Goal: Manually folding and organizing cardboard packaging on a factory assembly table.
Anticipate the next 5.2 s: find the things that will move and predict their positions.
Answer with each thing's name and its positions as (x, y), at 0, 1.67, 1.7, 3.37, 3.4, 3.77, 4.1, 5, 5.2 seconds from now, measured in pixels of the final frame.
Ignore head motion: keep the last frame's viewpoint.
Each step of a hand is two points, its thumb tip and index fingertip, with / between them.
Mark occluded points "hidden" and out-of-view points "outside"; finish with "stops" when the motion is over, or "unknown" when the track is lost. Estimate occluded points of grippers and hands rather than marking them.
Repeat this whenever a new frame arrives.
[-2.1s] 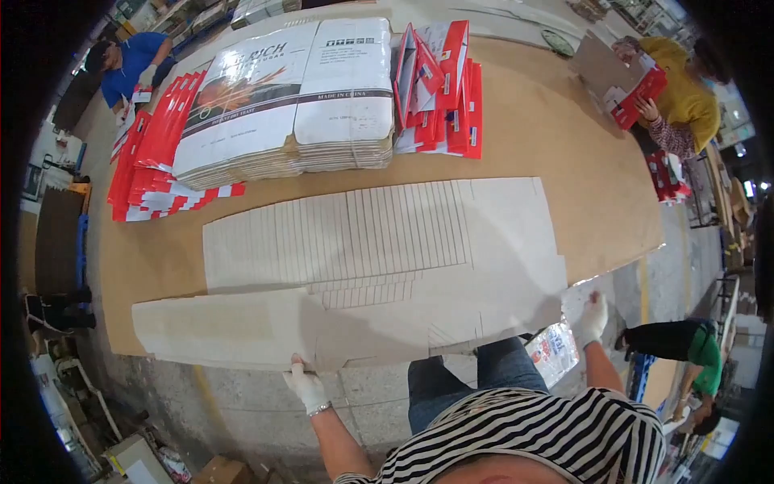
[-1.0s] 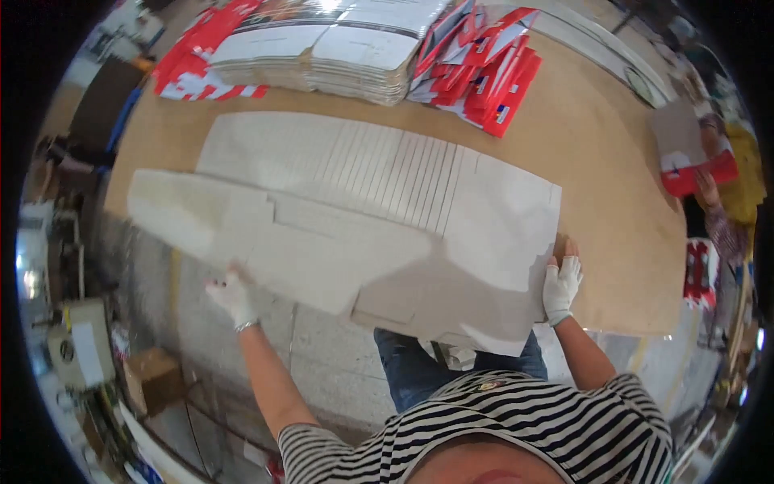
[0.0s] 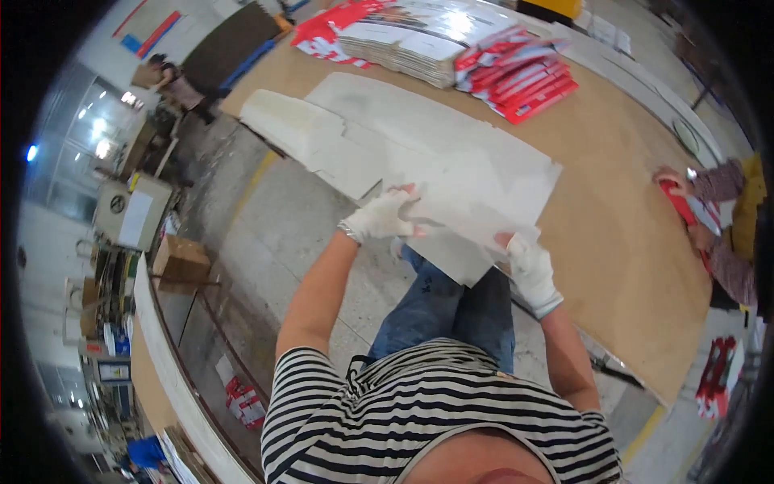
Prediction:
red and white carton blank: (466, 206) (590, 283) (592, 289) (607, 290) (608, 292) (613, 292) (613, 296) stops
left hand: (418, 231)/(420, 189) (554, 314)/(576, 287) (556, 320)/(580, 292) (518, 302)/(547, 266) (508, 304)/(542, 272) (529, 246)/(510, 196) (542, 257)/(536, 227) (551, 300)/(576, 276) (554, 303)/(576, 277)
right hand: (510, 256)/(503, 245) (576, 353)/(594, 354) (562, 351)/(577, 344) (565, 332)/(578, 304) (566, 335)/(579, 308) (568, 336)/(584, 312) (574, 338)/(585, 313) stops

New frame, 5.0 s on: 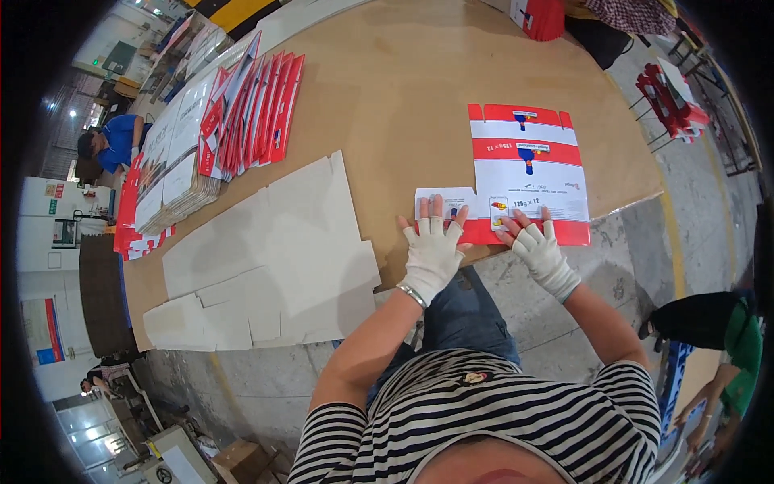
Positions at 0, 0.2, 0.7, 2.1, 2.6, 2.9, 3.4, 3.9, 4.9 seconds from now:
red and white carton blank: (518, 184) (519, 185) (517, 184) (306, 109) stops
red and white carton blank: (312, 248) (312, 248) (312, 248) (283, 254) (459, 213) (485, 210) (492, 196) (562, 199) (508, 176)
left hand: (466, 247)/(462, 207) (470, 247)/(463, 208) (473, 193)/(458, 165) (388, 307)/(377, 299) (407, 266)/(406, 246) (428, 253)/(426, 231) (486, 240)/(478, 210) (501, 289)/(492, 234) (411, 248)/(406, 243)
right hand: (517, 250)/(499, 228) (518, 251)/(500, 230) (526, 261)/(514, 237) (402, 294)/(383, 281) (569, 247)/(563, 241) (572, 257)/(576, 220) (571, 234)/(600, 222) (558, 242)/(559, 228) (565, 209)/(560, 180)

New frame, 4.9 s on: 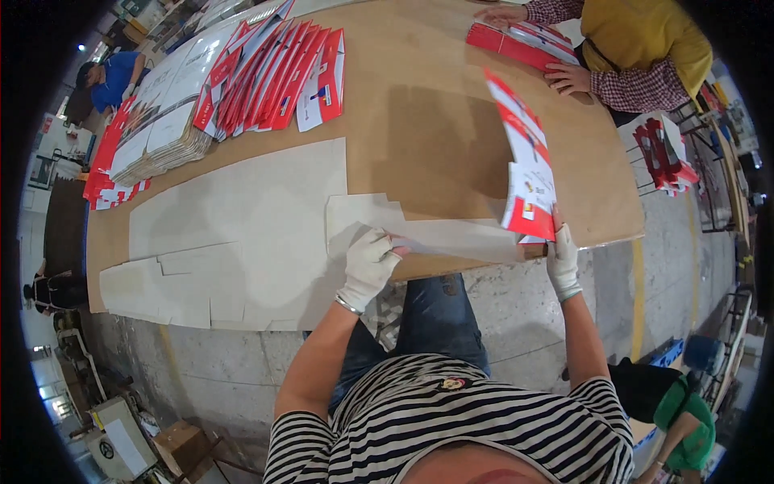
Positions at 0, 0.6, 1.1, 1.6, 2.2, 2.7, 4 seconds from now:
red and white carton blank: (520, 194) (485, 195) (502, 198) (503, 198) (510, 196) (514, 199) (356, 85)
left hand: (403, 247)/(399, 241) (436, 258)/(420, 208) (369, 267)/(373, 232) (402, 222)/(386, 208) (445, 247)/(451, 209) (452, 245)/(451, 206) (333, 319)/(328, 296)
right hand: (553, 234)/(555, 207) (476, 265)/(464, 235) (486, 270)/(476, 241) (489, 262)/(481, 236) (498, 256)/(482, 235) (496, 259)/(481, 238) (372, 100)/(372, 94)

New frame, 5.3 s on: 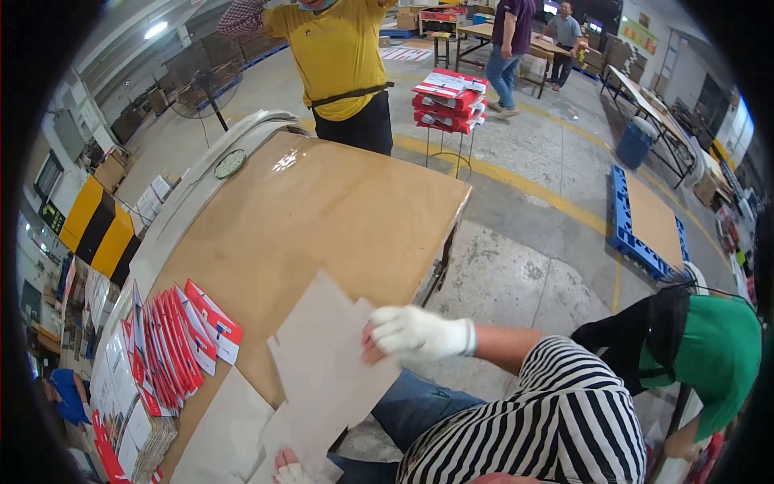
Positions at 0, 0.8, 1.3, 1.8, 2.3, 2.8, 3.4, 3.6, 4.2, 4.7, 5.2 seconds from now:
red and white carton blank: (324, 369) (355, 323) (345, 308) (389, 270) (324, 314) (349, 301) (350, 291) (328, 319) (326, 322) (333, 315) (333, 306)
left hand: (308, 461)/(289, 447) (359, 374)/(349, 366) (381, 340)/(359, 323) (417, 354)/(385, 326) (375, 419)/(348, 399) (337, 394)/(331, 399) (355, 362)/(334, 346) (363, 382)/(321, 363) (328, 422)/(292, 403) (321, 381)/(299, 377) (359, 375)/(329, 351)
right hand: (386, 361)/(373, 362) (443, 294)/(429, 269) (441, 269)/(456, 241) (425, 303)/(417, 297) (409, 297)/(386, 291) (420, 278)/(401, 259) (432, 272)/(407, 257) (394, 342)/(364, 333) (390, 353)/(360, 346) (391, 346)/(362, 341) (387, 337)/(360, 339)

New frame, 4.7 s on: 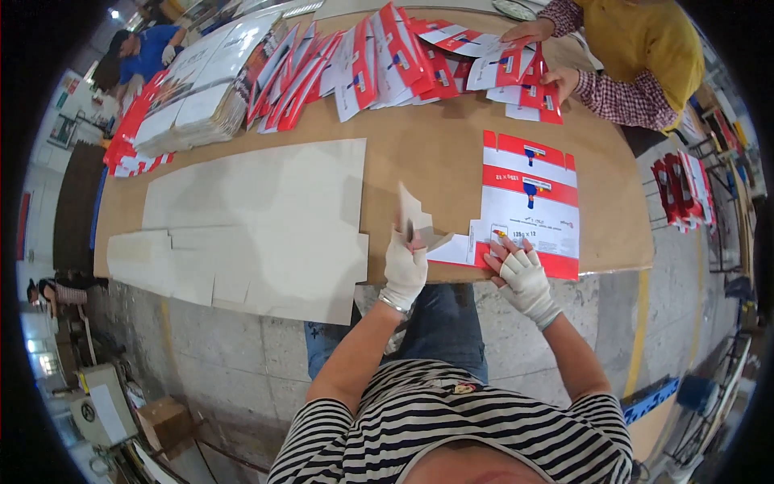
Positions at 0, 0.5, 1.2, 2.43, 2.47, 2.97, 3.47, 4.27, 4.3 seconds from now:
red and white carton blank: (518, 218) (528, 212) (526, 211) (524, 191) (525, 190) (523, 190) (521, 196) (532, 195) (531, 194)
left hand: (423, 236)/(407, 211) (453, 269)/(463, 227) (451, 271)/(459, 231) (469, 243)/(465, 207) (470, 240)/(466, 205) (474, 231)/(472, 211) (477, 227)/(475, 210) (480, 297)/(475, 240) (485, 300)/(477, 244)
right hand: (498, 280)/(490, 251) (508, 272)/(493, 249) (499, 280)/(486, 257) (501, 285)/(487, 264) (502, 286)/(486, 264) (503, 286)/(488, 270) (508, 282)/(497, 268) (508, 325)/(522, 298) (501, 328)/(511, 303)

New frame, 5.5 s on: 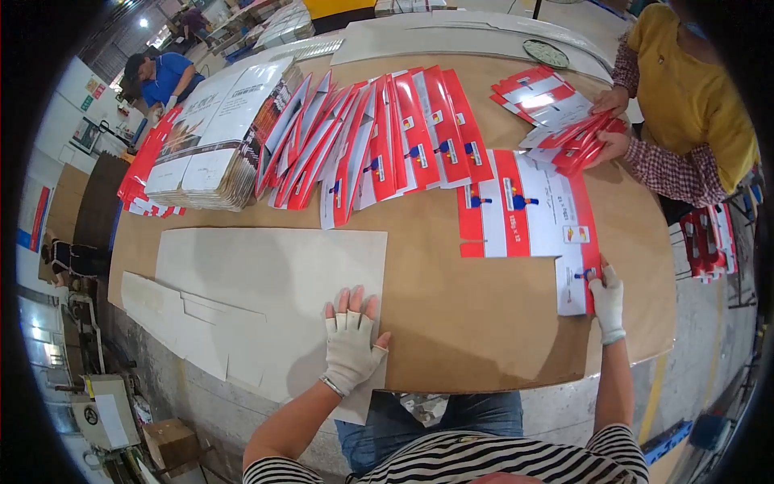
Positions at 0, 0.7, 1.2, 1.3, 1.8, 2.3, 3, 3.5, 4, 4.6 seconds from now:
red and white carton blank: (538, 215) (502, 135) (483, 102) (483, 102) (483, 102) (483, 102) (483, 102) hidden hidden hidden
red and white carton blank: (329, 315) (329, 315) (329, 315) (329, 315) (329, 315) (329, 315) (329, 315) (313, 338) (304, 381) (447, 417)
pile of folded red and white cartons: (375, 139) (375, 139) (375, 139) (375, 139) (372, 135) (367, 140) (351, 137) (344, 141) stops
right hand: (592, 277)/(598, 255) (526, 160)/(535, 159) (483, 211)/(493, 175) (444, 228)/(430, 183) (376, 195)/(355, 174) (439, 151)/(460, 122) (353, 199)/(340, 162) (390, 420)/(370, 409) (371, 400)/(358, 390) (570, 419)/(569, 411)

